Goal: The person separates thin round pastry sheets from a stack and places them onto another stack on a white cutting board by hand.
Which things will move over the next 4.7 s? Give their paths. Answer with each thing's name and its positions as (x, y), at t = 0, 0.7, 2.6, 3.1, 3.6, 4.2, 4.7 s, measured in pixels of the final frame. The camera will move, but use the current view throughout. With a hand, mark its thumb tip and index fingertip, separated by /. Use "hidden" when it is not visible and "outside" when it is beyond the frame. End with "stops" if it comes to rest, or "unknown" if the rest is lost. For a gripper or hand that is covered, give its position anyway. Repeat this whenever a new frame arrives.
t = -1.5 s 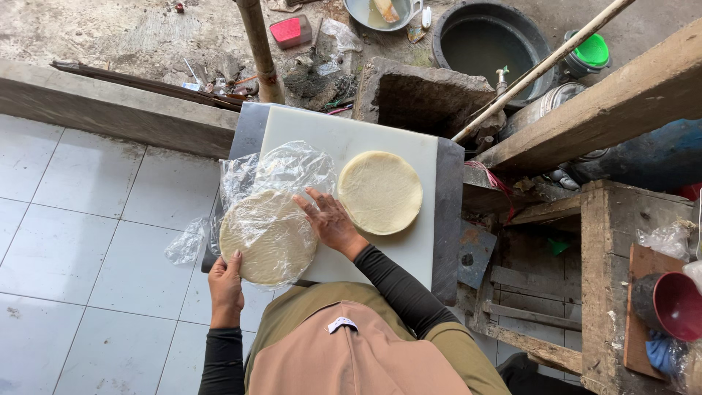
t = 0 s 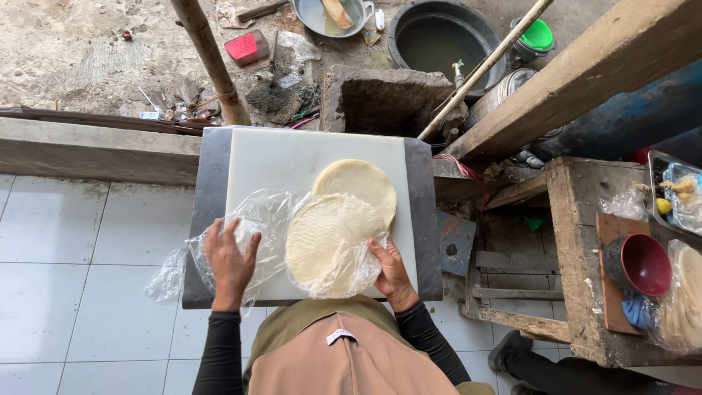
plastic-wrapped stack of pastry sheets: (332, 246) (249, 183) (243, 175) stops
empty clear plastic bag: (250, 233) (255, 250) stops
clear plastic bag of pastry sheets: (680, 298) (680, 298) (680, 298) (695, 285) outside outside outside
left hand: (256, 237)/(234, 221) (269, 265)/(250, 245) (274, 260)/(255, 242) (267, 262)/(248, 244) stops
right hand: (371, 242)/(368, 227) (285, 182)/(284, 167) (619, 283)/(700, 320) (585, 287)/(636, 310) (608, 274)/(667, 290) (611, 283)/(690, 313) (605, 280)/(685, 313)

